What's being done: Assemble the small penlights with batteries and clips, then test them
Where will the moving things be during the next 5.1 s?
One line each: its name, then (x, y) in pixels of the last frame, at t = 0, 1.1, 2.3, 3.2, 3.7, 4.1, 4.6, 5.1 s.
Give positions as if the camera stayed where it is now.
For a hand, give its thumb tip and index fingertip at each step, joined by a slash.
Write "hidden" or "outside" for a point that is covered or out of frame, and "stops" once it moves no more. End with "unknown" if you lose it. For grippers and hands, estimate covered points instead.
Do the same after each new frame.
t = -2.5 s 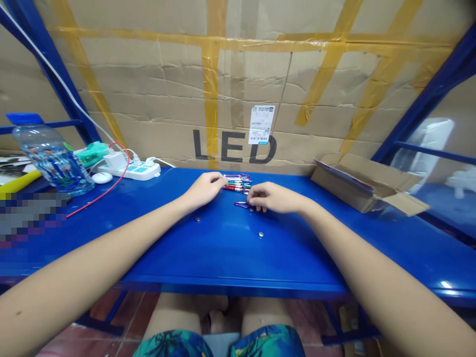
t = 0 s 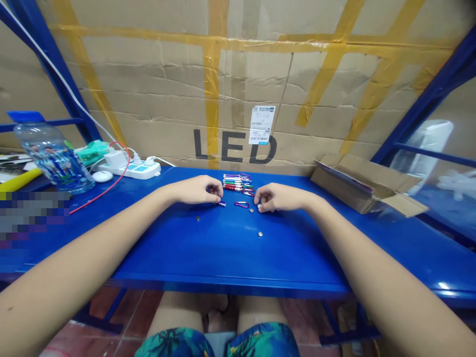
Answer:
purple penlight body: (221, 204) (236, 194) (235, 197) (230, 193) (235, 189) (238, 190) stops
left hand: (219, 200)/(220, 200) (235, 198)/(239, 199) (237, 203)/(238, 203) (232, 196)/(236, 195) (239, 193)/(240, 189) (242, 195)/(243, 188) (241, 194)/(237, 193) (241, 194)/(242, 192)
right hand: (260, 212)/(257, 208) (240, 198)/(241, 199) (244, 198)/(240, 198) (255, 196)/(249, 199) (242, 197)/(243, 192) (247, 194)/(240, 196) (250, 182)/(237, 185) (251, 186)/(241, 188)

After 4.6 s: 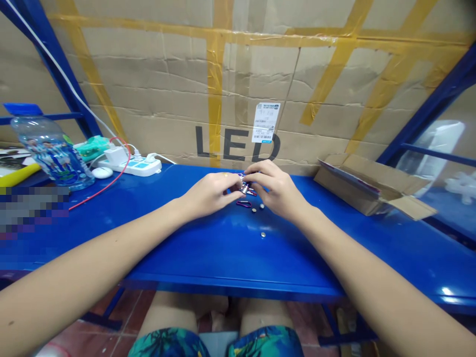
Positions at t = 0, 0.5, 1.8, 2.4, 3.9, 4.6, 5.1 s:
silver button battery: (254, 209) (254, 209) (254, 209) (254, 209) (252, 209) (244, 191) (244, 192)
right hand: (253, 181)/(240, 184) (254, 185)/(244, 187) (252, 185)/(246, 184) (245, 192)/(241, 187) (255, 210)/(251, 213) (249, 192)/(243, 193) (248, 195)/(244, 198)

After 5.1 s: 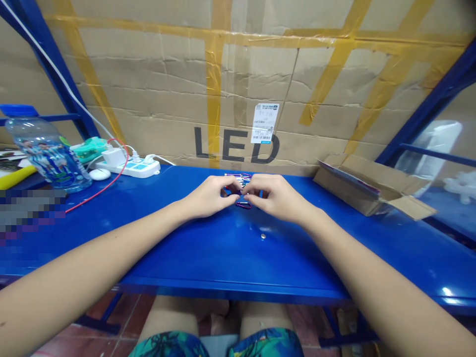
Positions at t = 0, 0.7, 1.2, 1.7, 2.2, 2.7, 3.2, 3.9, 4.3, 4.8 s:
silver button battery: (263, 236) (262, 234) (254, 208) (248, 197) hidden hidden hidden hidden hidden hidden
small penlight end cap: (260, 207) (260, 207) (260, 207) (260, 207) (260, 207) (259, 205) (251, 186) (248, 195) stops
left hand: (238, 197)/(244, 194) (237, 194)/(239, 192) (238, 199)/(241, 196) (243, 203)/(244, 201) (241, 199)/(244, 198) (238, 197)/(241, 195) (240, 196)/(241, 194) (243, 195)/(243, 199) (245, 200)/(243, 202) (243, 195)/(240, 204)
right hand: (248, 196)/(244, 199) (267, 239)/(263, 236) (262, 210)/(256, 209) (252, 201)/(250, 198) (257, 192)/(257, 191) (260, 208)/(256, 207) (252, 189)/(250, 184) (252, 196)/(250, 204) (255, 198)/(254, 209) (256, 198)/(257, 209)

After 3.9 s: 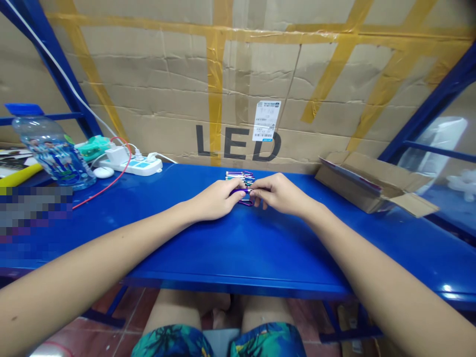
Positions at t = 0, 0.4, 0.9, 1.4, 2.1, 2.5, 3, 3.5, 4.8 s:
purple penlight body: (244, 192) (243, 195) (244, 192) (245, 197) (245, 195) (245, 192) (230, 182) (233, 193) (240, 190)
purple carabiner clip: (245, 203) (245, 203) (245, 203) (245, 203) (245, 203) (245, 203) (243, 203) (242, 207) (246, 190)
left hand: (245, 192)/(245, 196) (247, 197)/(245, 199) (245, 192)/(242, 201) (247, 201)/(242, 205) (248, 195)/(246, 201) (247, 193)/(244, 198) (234, 186)/(236, 185) (238, 198)/(239, 198) (241, 193)/(240, 197)
right hand: (253, 193)/(252, 201) (257, 195)/(256, 206) (258, 195)/(258, 206) (250, 200)/(257, 207) (257, 194)/(256, 206) (253, 192)/(255, 202) (250, 204)/(241, 206) (247, 212)/(242, 213) (246, 195)/(252, 191)

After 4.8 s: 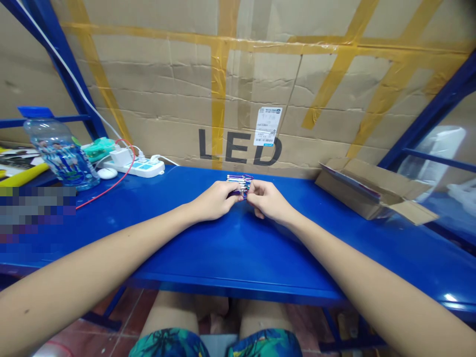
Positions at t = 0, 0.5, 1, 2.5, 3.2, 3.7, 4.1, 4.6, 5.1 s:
purple penlight body: (240, 193) (242, 192) (242, 193) (245, 194) (249, 193) stops
purple carabiner clip: (247, 194) (249, 192) (249, 192) hidden (262, 193) stops
left hand: (242, 196)/(240, 201) (239, 193)/(241, 192) (239, 195)/(242, 193) (215, 157)/(239, 174) (219, 159)/(241, 180) stops
right hand: (246, 199)/(252, 195) (251, 195)/(256, 197) (250, 192)/(255, 196) (247, 197)/(243, 201) (251, 197)/(241, 194) (252, 196)/(242, 194) (253, 195)/(243, 194) (253, 196)/(245, 197) (252, 193)/(249, 196)

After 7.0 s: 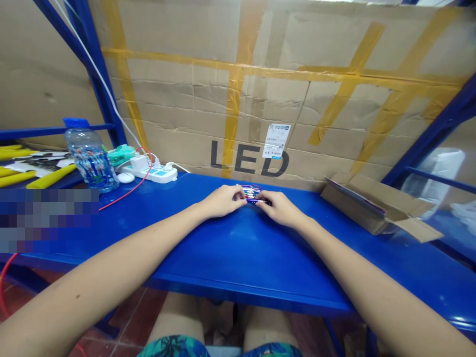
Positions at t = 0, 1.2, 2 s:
left hand: (248, 201)/(245, 202) (233, 194)/(233, 198) (228, 192)/(224, 196)
right hand: (258, 202)/(255, 204) (254, 180)/(249, 179) (269, 198)/(272, 204)

